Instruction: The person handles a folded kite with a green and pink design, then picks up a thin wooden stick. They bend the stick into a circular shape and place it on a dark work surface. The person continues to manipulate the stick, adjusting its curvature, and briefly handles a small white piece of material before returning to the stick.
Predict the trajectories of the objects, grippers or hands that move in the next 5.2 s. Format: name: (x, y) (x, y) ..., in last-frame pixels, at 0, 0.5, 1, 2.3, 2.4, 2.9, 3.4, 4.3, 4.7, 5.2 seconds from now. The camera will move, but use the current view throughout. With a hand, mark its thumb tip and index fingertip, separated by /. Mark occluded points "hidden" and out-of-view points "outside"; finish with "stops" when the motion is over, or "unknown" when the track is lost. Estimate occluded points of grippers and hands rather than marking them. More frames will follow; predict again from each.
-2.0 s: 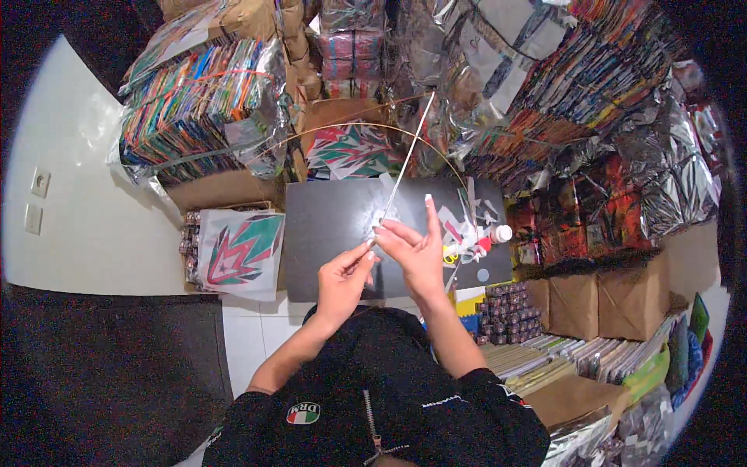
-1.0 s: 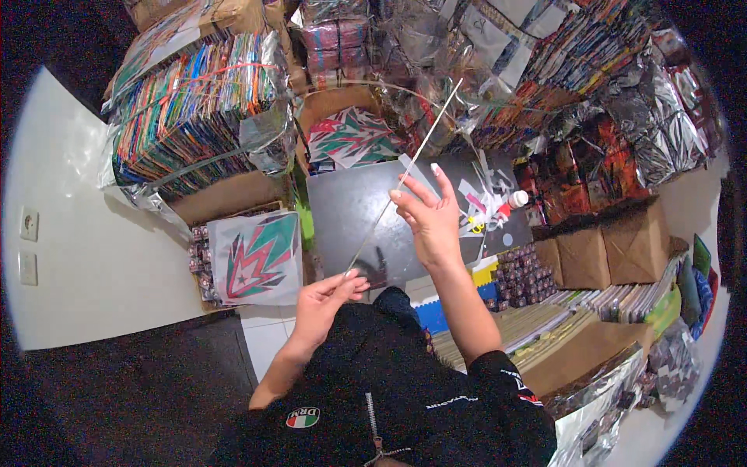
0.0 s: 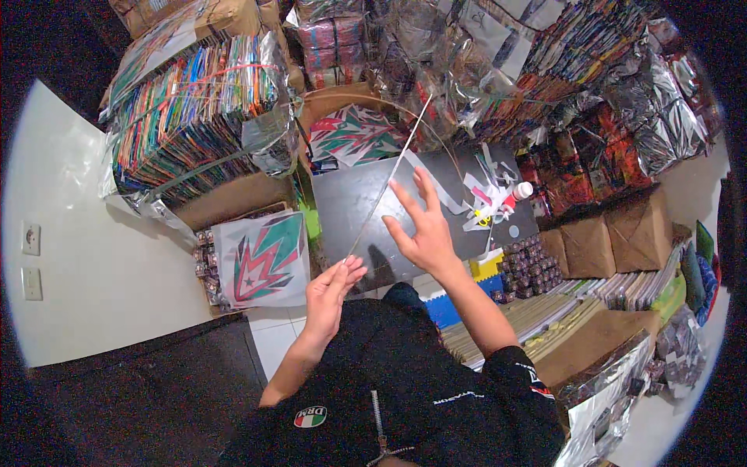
bamboo kite frame: (405, 149) (390, 197) (394, 196) (388, 195) (389, 194) (391, 188) (426, 183) (413, 179) (399, 186) (406, 192)
left hand: (342, 266)/(352, 258) (345, 270)/(353, 266) (352, 272)/(358, 269) (348, 269)/(354, 268) (349, 267)/(354, 266) (353, 265)/(359, 265) (374, 251)/(375, 251) (402, 265)/(396, 261) (413, 270)/(405, 267) (420, 275)/(405, 271)
right hand: (389, 222)/(396, 184) (379, 240)/(378, 217) (377, 248)/(375, 227) (367, 268)/(361, 251) (371, 250)/(369, 233) (366, 260)/(364, 243) (480, 196)/(482, 186) (522, 177)/(530, 179) (513, 191)/(515, 182) (436, 264)/(421, 252)

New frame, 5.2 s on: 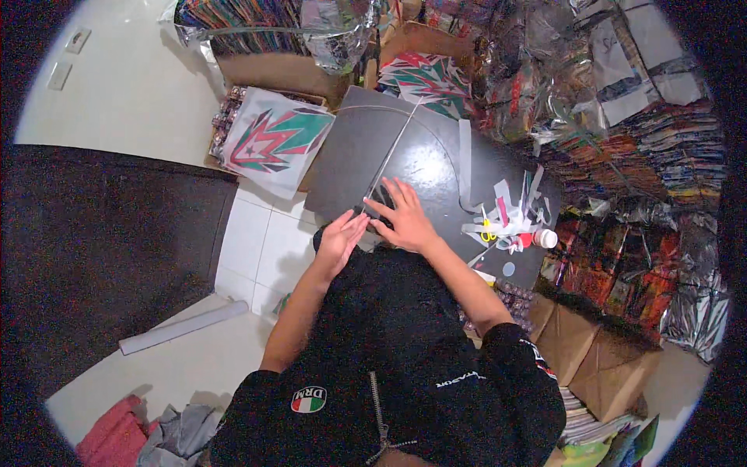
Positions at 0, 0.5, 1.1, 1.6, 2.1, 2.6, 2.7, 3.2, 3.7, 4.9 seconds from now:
bamboo kite frame: (402, 133) (402, 125) (401, 126) (404, 129) (405, 128) (410, 131) (417, 136) (414, 134) (422, 126) (422, 136)
left hand: (355, 223)/(349, 211) (355, 216)/(348, 207) (355, 217)/(347, 207) (353, 221)/(346, 212) (354, 219)/(347, 208) (350, 215)/(330, 200) (350, 215)/(324, 198) (346, 214)/(319, 204) (352, 207)/(328, 200) (373, 212)/(372, 216)
right hand: (375, 222)/(368, 199) (377, 207)/(371, 189) (370, 208)/(367, 192) (382, 189)/(382, 171) (381, 193)/(379, 176) (378, 211)/(363, 196) (373, 221)/(357, 207) (360, 224)/(353, 211) (362, 213)/(360, 199) (545, 194)/(558, 191)

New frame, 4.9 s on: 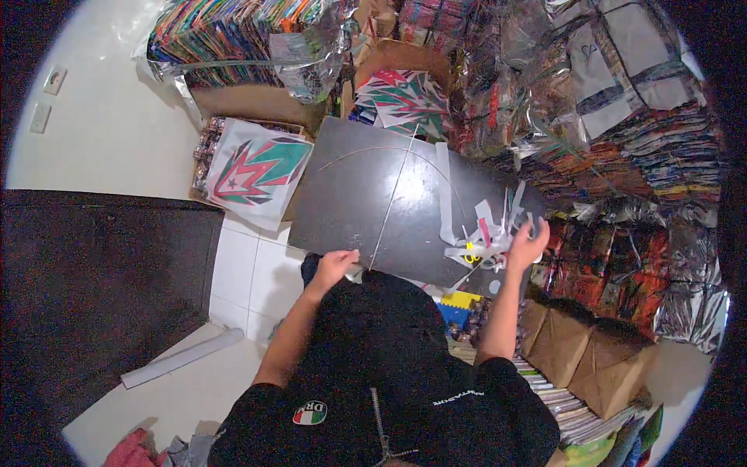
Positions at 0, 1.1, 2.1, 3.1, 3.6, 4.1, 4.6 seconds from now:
bamboo kite frame: (403, 169) (403, 169) (403, 169) (380, 152) (371, 151) (371, 155) (365, 157)
left hand: (356, 253)/(355, 255) (350, 239)/(340, 236) (355, 245)/(340, 239) (299, 162)/(296, 162) (287, 161)/(285, 156) (273, 164)/(265, 158) (270, 166)/(259, 164)
right hand: (527, 224)/(541, 220) (526, 239)/(540, 252) (522, 245)/(530, 253) (330, 186)/(345, 171) (296, 171)/(297, 142) (282, 172)/(279, 151) (284, 172)/(279, 153)

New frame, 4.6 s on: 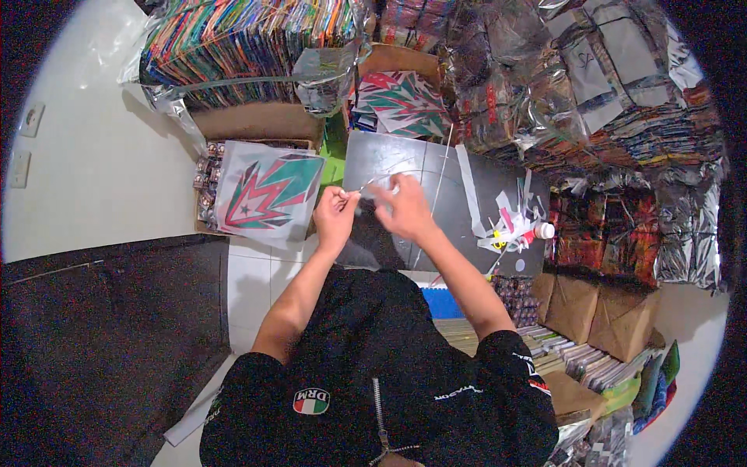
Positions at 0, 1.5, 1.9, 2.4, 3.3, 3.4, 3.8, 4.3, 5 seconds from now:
bamboo kite frame: (441, 177) (449, 171) (446, 182) (447, 180) (433, 169) (418, 169) (428, 172) (446, 166) (452, 174)
left hand: (356, 196)/(345, 196) (360, 197)/(346, 200) (361, 197)/(346, 202) (359, 197)/(344, 203) (348, 201)/(337, 204) (343, 202)/(336, 204) (358, 196)/(350, 199) (437, 208)/(430, 209) (452, 216)/(443, 217)
right hand: (384, 202)/(375, 184) (405, 194)/(400, 164) (384, 207)/(375, 190) (392, 202)/(383, 182) (410, 198)/(405, 172) (425, 202)/(423, 178) (515, 230)/(522, 218) (555, 224)/(566, 225) (558, 222)/(567, 224)

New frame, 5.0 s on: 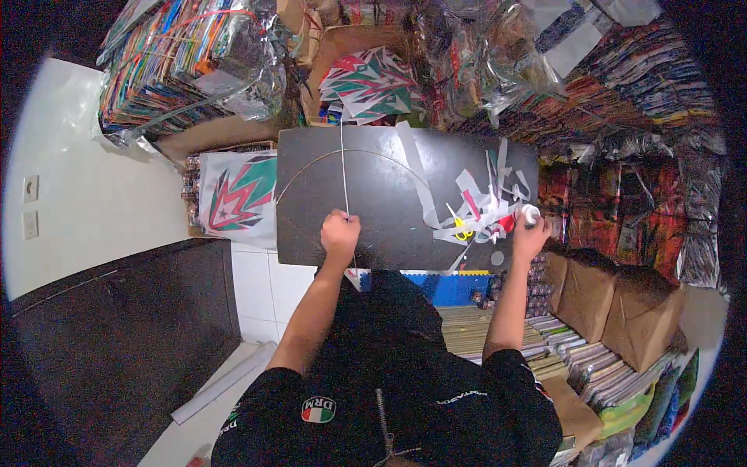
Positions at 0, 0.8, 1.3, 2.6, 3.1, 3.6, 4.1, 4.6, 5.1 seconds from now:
bamboo kite frame: (344, 169) (340, 181) (338, 181) (288, 164) (240, 162) (236, 196) (237, 204) (236, 209) (231, 217)
left hand: (352, 218)/(344, 219) (342, 222)/(342, 228) (329, 222)/(340, 229) (244, 179)/(260, 162) (192, 223)/(204, 197) (185, 252)/(192, 227) (182, 263)/(190, 239) (181, 269)/(187, 252) (183, 270)/(187, 255)
right hand: (521, 212)/(537, 214) (518, 220)/(540, 219) (403, 195)/(425, 169) (423, 190)/(436, 128) (362, 237)/(408, 181) (318, 232)/(360, 168) (319, 231)/(360, 169) (326, 230)/(363, 170) (359, 219)/(406, 169)

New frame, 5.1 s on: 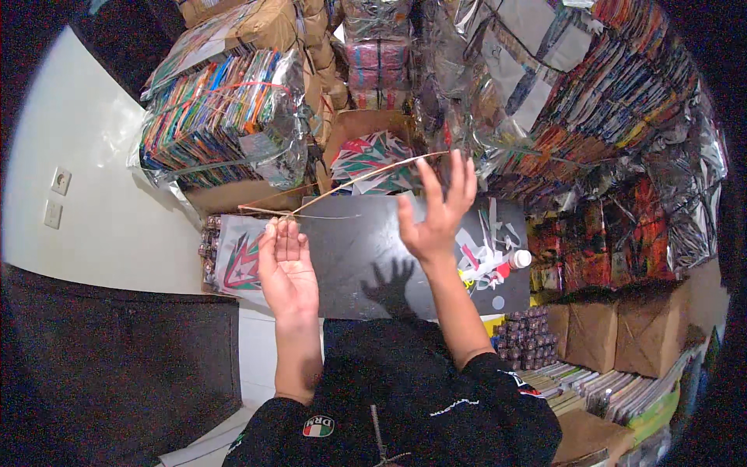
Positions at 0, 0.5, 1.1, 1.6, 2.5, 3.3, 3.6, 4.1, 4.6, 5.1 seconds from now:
bamboo kite frame: (306, 207) (296, 212) (291, 177) (350, 197) (363, 215) (360, 228) (358, 230) (364, 236) (378, 236) (377, 231)
left hand: (266, 232)/(271, 223) (260, 233)/(266, 224) (270, 245)/(275, 250) (353, 211)/(351, 203) (349, 233)/(361, 215) (349, 242)/(354, 229) (349, 244)/(354, 232) (352, 249)/(359, 237) (367, 248)/(373, 238) (365, 243)/(372, 232)
right hand: (398, 196)/(423, 161) (428, 181)/(449, 153) (421, 204)/(442, 167) (443, 219)/(456, 182) (405, 246)/(424, 201) (411, 244)/(430, 213) (429, 239)/(447, 217) (444, 240)/(463, 222) (450, 240)/(468, 218) (467, 240)/(490, 223)

